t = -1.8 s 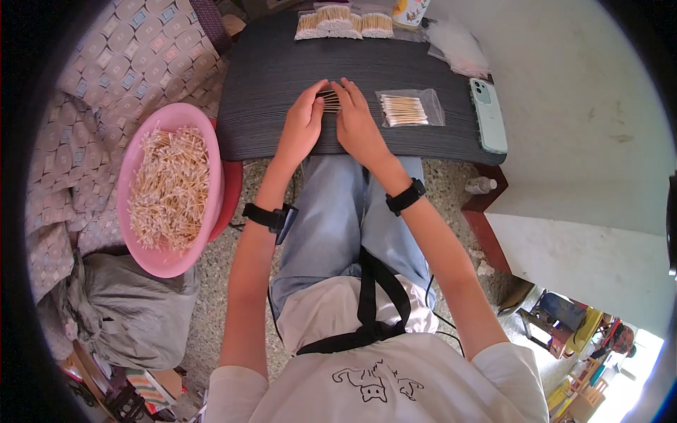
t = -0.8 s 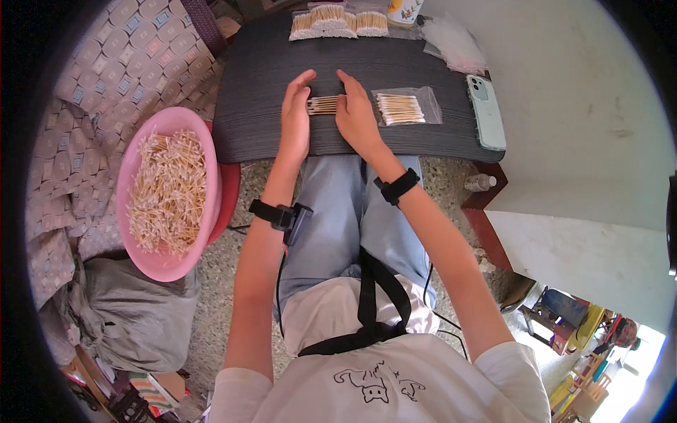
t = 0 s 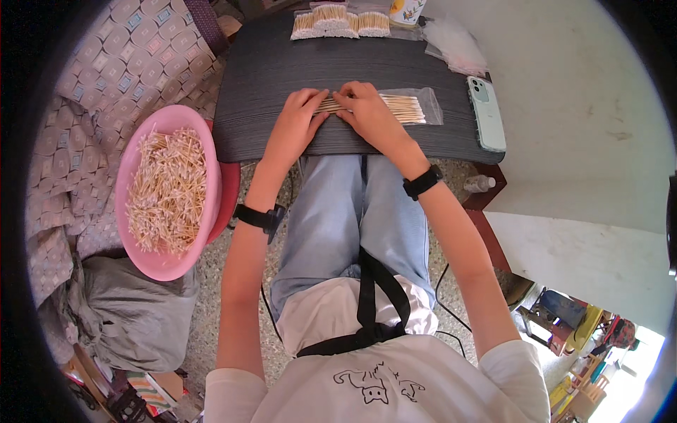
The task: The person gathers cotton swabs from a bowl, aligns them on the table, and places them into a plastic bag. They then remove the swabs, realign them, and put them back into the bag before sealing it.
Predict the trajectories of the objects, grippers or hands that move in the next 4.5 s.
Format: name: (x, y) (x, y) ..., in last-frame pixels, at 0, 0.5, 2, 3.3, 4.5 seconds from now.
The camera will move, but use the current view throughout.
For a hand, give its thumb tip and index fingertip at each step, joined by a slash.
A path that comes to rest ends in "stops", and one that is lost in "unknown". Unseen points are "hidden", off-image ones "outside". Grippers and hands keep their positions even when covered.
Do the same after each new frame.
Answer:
small bundle of cotton swabs: (329, 105) (329, 107) (332, 111) (352, 130) (426, 116)
left hand: (327, 113)/(329, 90) (325, 112)/(324, 103) (319, 118)/(321, 108) (342, 131)/(347, 130) (365, 143)/(370, 133)
right hand: (339, 115)/(333, 93) (343, 110)/(337, 107) (348, 118)/(343, 108) (363, 135)/(360, 127) (438, 125)/(439, 129)

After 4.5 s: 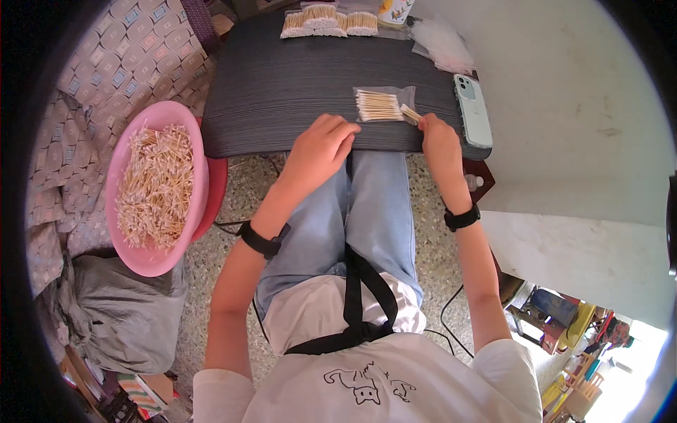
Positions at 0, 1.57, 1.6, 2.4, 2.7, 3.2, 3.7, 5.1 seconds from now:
small bundle of cotton swabs: (413, 114) (385, 110) (385, 110) (383, 107) (381, 106) (383, 109) hidden hidden
clear plastic bag of cotton swabs: (383, 104) (351, 107) (351, 107) (352, 107) (353, 108) (352, 107) (351, 107) (345, 108)
left hand: (351, 139)/(356, 129) (379, 117)/(372, 106) (379, 117)/(372, 106) (383, 115)/(374, 103) (383, 117)/(376, 103) (383, 121)/(375, 109) (382, 120)/(376, 102) (375, 117)/(371, 104)
right hand: (424, 122)/(425, 127) (396, 116)/(400, 124) (396, 115)/(399, 122) (390, 114)/(394, 114) (385, 107)/(386, 95) (395, 117)/(398, 110) (383, 111)/(386, 108) (374, 109)/(377, 101)

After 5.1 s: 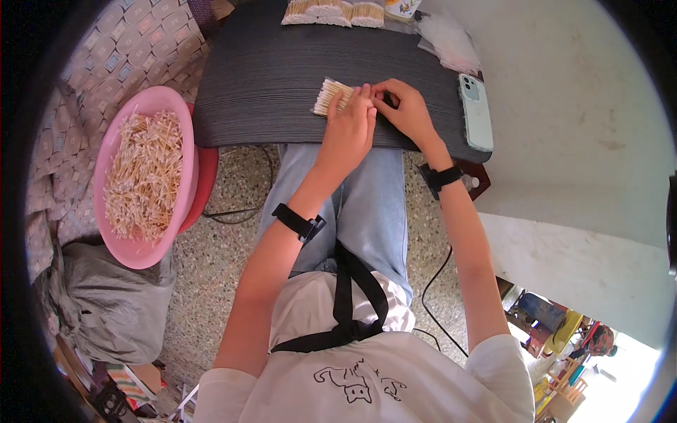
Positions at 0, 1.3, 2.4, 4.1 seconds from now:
clear plastic bag of cotton swabs: (344, 100) (344, 100) (362, 95) (396, 94)
left hand: (374, 111)/(370, 97) (366, 116)/(365, 111) (385, 130)/(385, 108) (174, 160)/(165, 125)
right hand: (373, 102)/(377, 94) (374, 100)/(370, 91) (395, 85)/(390, 80) (422, 97)/(424, 84)

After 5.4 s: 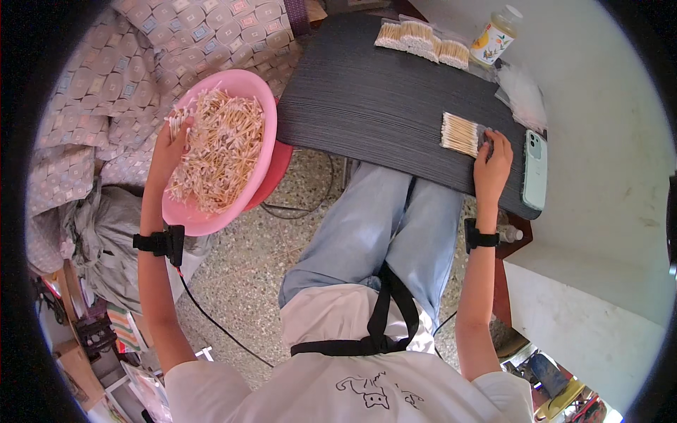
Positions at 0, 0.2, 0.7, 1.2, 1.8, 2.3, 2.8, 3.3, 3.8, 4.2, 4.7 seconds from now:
handful of loose cotton swabs: (178, 118) (180, 114) (247, 54) (383, 68) (373, 85) (373, 83) (378, 80) (381, 83) (381, 80) (374, 78) (371, 80)
small bundle of cotton swabs: hidden hidden hidden hidden hidden hidden hidden (401, 104) (395, 105) (398, 127) (405, 133)
left hand: (190, 117)/(189, 121) (187, 113)/(188, 116) (249, 53)/(250, 57) (392, 70)/(386, 51) (379, 90)/(369, 57) (381, 106)/(362, 64) (376, 93)/(374, 68) (373, 89)/(377, 68) (373, 88)/(376, 65) (371, 87)/(374, 64) (397, 146)/(403, 114)

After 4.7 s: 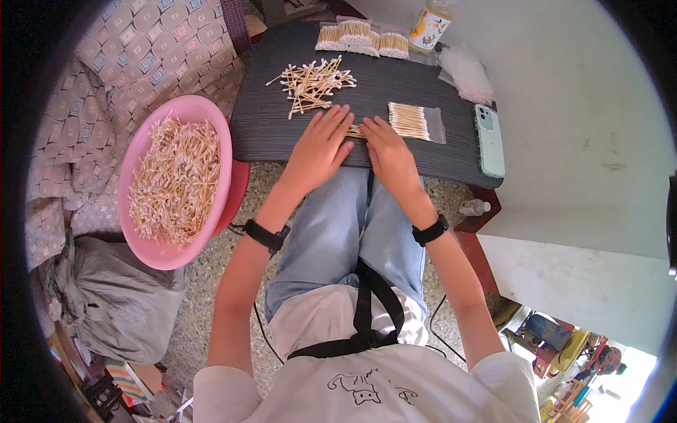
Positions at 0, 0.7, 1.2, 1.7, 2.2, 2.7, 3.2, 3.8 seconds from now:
small bundle of cotton swabs: (354, 130) (351, 139) (351, 145) (358, 146) (354, 140) stops
left hand: (349, 144)/(350, 112) (343, 157)/(347, 126) (346, 162)/(350, 134) (346, 154)/(355, 132) (348, 147)/(350, 123) (343, 166)/(347, 134) (348, 154)/(345, 122) (333, 167)/(338, 144)
right hand: (370, 148)/(362, 124) (365, 162)/(357, 135) (369, 169)/(364, 144) (372, 164)/(370, 143) (357, 157)/(364, 132) (353, 165)/(359, 134) (349, 149)/(355, 118) (369, 157)/(362, 146)

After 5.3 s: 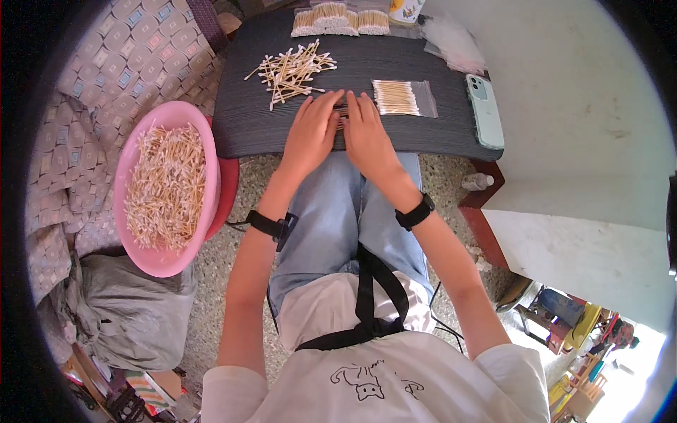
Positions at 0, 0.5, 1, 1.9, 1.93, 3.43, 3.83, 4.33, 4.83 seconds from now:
small bundle of cotton swabs: (341, 116) (333, 118) (336, 114) (340, 128) (340, 129) (360, 151) (371, 155) (388, 156) (434, 101)
left hand: (336, 115)/(338, 91) (307, 89)/(319, 75) (302, 96)/(317, 87) (328, 135)/(330, 116) (328, 136)/(331, 118) (344, 153)/(352, 145) (365, 164)/(370, 151) (378, 161)/(382, 152) (382, 162)/(390, 154)
right hand: (346, 125)/(350, 96) (345, 111)/(348, 88) (336, 129)/(340, 95) (356, 137)/(352, 123) (357, 137)/(351, 124) (372, 151)/(360, 145) (384, 160)/(384, 156) (397, 163)/(399, 154) (441, 106)/(443, 110)

